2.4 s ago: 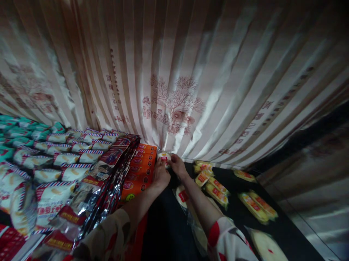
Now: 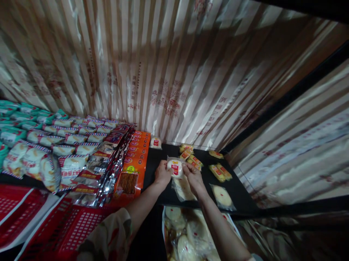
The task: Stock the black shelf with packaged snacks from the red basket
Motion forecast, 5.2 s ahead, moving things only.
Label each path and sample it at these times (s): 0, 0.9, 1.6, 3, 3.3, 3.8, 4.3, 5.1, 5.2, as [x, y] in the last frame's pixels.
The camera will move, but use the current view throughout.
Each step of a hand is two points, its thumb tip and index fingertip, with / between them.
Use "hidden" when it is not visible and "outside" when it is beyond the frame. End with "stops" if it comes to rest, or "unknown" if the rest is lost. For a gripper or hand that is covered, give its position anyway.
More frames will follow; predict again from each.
round white cake packet with red label: [175, 167] [156, 144] [156, 144] [156, 145] [156, 145] [156, 145] [156, 145] hidden hidden
round white cake packet with red label: [169, 167] [169, 167] [169, 167] [169, 166] [163, 160] [156, 151] stops
round white cake packet with red label: [183, 188] [183, 188] [183, 188] [183, 188] [183, 188] [183, 188] [183, 188] [183, 173] [184, 174]
left hand: [171, 170]/[169, 164] [155, 157]/[157, 149] [154, 158]/[156, 149] [160, 169]/[161, 168] [155, 164]/[156, 162] [153, 164]/[155, 153] [154, 163]/[156, 154] [161, 170]/[165, 165] [166, 175]/[171, 170]
right hand: [183, 164]/[179, 165] [161, 149]/[160, 147] [163, 147]/[163, 144] [175, 167]/[175, 162] [169, 160]/[169, 158] [162, 151]/[161, 150] [161, 151]/[161, 149] [189, 180]/[188, 178] [189, 182]/[187, 178]

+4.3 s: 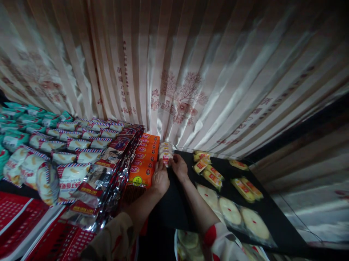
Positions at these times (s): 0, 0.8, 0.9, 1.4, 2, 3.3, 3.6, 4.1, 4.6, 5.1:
round white cake packet with red label: [207, 196] [203, 198] [203, 197] [182, 191] [176, 192] [167, 166] stops
round white cake packet with red label: hidden hidden hidden [212, 212] [212, 212] [212, 212] [212, 212] [212, 212] [212, 212] [202, 211]
left hand: [163, 174]/[165, 162] [173, 184]/[176, 177] [179, 191]/[184, 184] [178, 209]/[182, 191] [169, 189]/[172, 189] [162, 178]/[166, 167] [164, 180]/[167, 170] [163, 179]/[166, 169] [167, 182]/[171, 175] [190, 217]/[196, 208]
right hand: [172, 159]/[172, 156] [208, 200]/[205, 195] [208, 202]/[205, 196] [196, 205]/[185, 191] [183, 206]/[178, 194] [173, 166]/[172, 164] [172, 165]/[173, 161] [171, 165]/[172, 160] [181, 177]/[180, 170] [199, 228]/[199, 211]

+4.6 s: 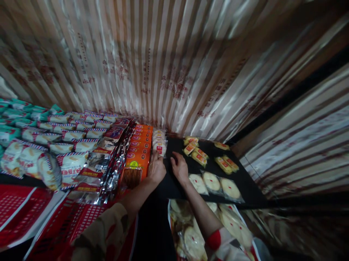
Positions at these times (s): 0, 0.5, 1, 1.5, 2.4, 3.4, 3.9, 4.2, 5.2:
round white cake packet with red label: [197, 183] [190, 183] [184, 184] [185, 173] [160, 156] stops
round white cake packet with red label: [212, 181] [212, 181] [212, 181] [212, 181] [212, 181] [202, 185] [187, 206] [188, 212] [162, 168]
left hand: [160, 163]/[164, 157] [180, 188]/[185, 181] [178, 181]/[181, 178] [176, 177]/[176, 169] [157, 166]/[155, 155] [164, 178]/[168, 172] [175, 205]/[182, 191] [174, 198]/[179, 196] [159, 181]/[157, 166]
right hand: [172, 158]/[172, 153] [187, 195]/[188, 183] [187, 195]/[183, 185] [192, 173]/[187, 171] [165, 154]/[165, 151] [195, 185]/[197, 178] [191, 209]/[185, 195] [189, 207]/[188, 198] [167, 165]/[167, 165]

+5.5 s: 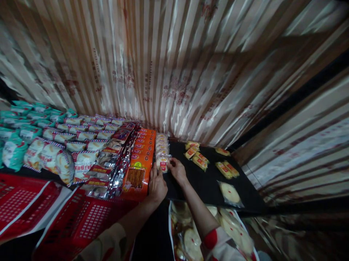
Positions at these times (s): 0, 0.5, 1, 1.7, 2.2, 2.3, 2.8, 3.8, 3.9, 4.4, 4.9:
round white cake packet with red label: [230, 194] [230, 194] [230, 194] [230, 194] [196, 191] [187, 194] [179, 194] [162, 174] [162, 171] stops
left hand: [160, 181]/[161, 166] [159, 180]/[161, 167] [158, 177]/[161, 164] [160, 180]/[163, 168] [169, 199]/[175, 189] [167, 200]/[174, 191] [167, 189]/[168, 176] [159, 188]/[163, 184] [157, 186]/[162, 178] [158, 185]/[162, 175] [163, 190]/[169, 181]
right hand: [167, 163]/[168, 161] [167, 161]/[171, 155] [170, 155]/[171, 153] [198, 171]/[204, 165] [193, 204]/[195, 186] [191, 207]/[184, 189] [182, 196]/[178, 190] [164, 170]/[166, 167] [163, 168]/[164, 165] [165, 167]/[167, 159] [181, 181]/[180, 176]

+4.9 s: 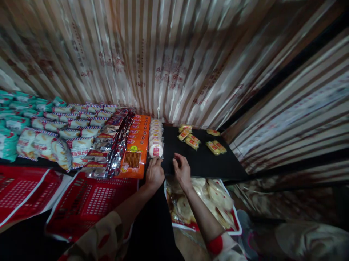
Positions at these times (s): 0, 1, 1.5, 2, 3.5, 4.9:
round white cake packet with red label: hidden [193, 193] [196, 195] [180, 195] [157, 157] [156, 157]
left hand: [158, 168]/[164, 160] [177, 204]/[181, 207] [179, 205]/[185, 204] [181, 185]/[181, 187] [154, 175]/[160, 167] [178, 203]/[184, 204]
right hand: [174, 159]/[174, 154] [193, 197]/[201, 186] [201, 199]/[206, 188] [181, 202]/[181, 187] [161, 156]/[161, 152] [199, 194]/[205, 186]

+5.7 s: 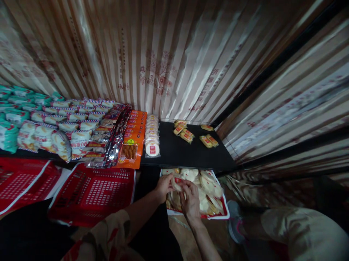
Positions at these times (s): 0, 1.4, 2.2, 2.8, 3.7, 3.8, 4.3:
round white cake packet with red label: [177, 184] [155, 157] [153, 155] stops
left hand: [175, 176]/[175, 178] [150, 168]/[155, 160] [149, 163]/[153, 155] [152, 162]/[155, 153] [151, 163]/[156, 150] [151, 163]/[155, 150] [152, 160]/[155, 150]
right hand: [182, 190]/[178, 183] [158, 155]/[158, 152] [158, 146]/[162, 140] [147, 128]/[149, 124] [148, 118]/[150, 114] stops

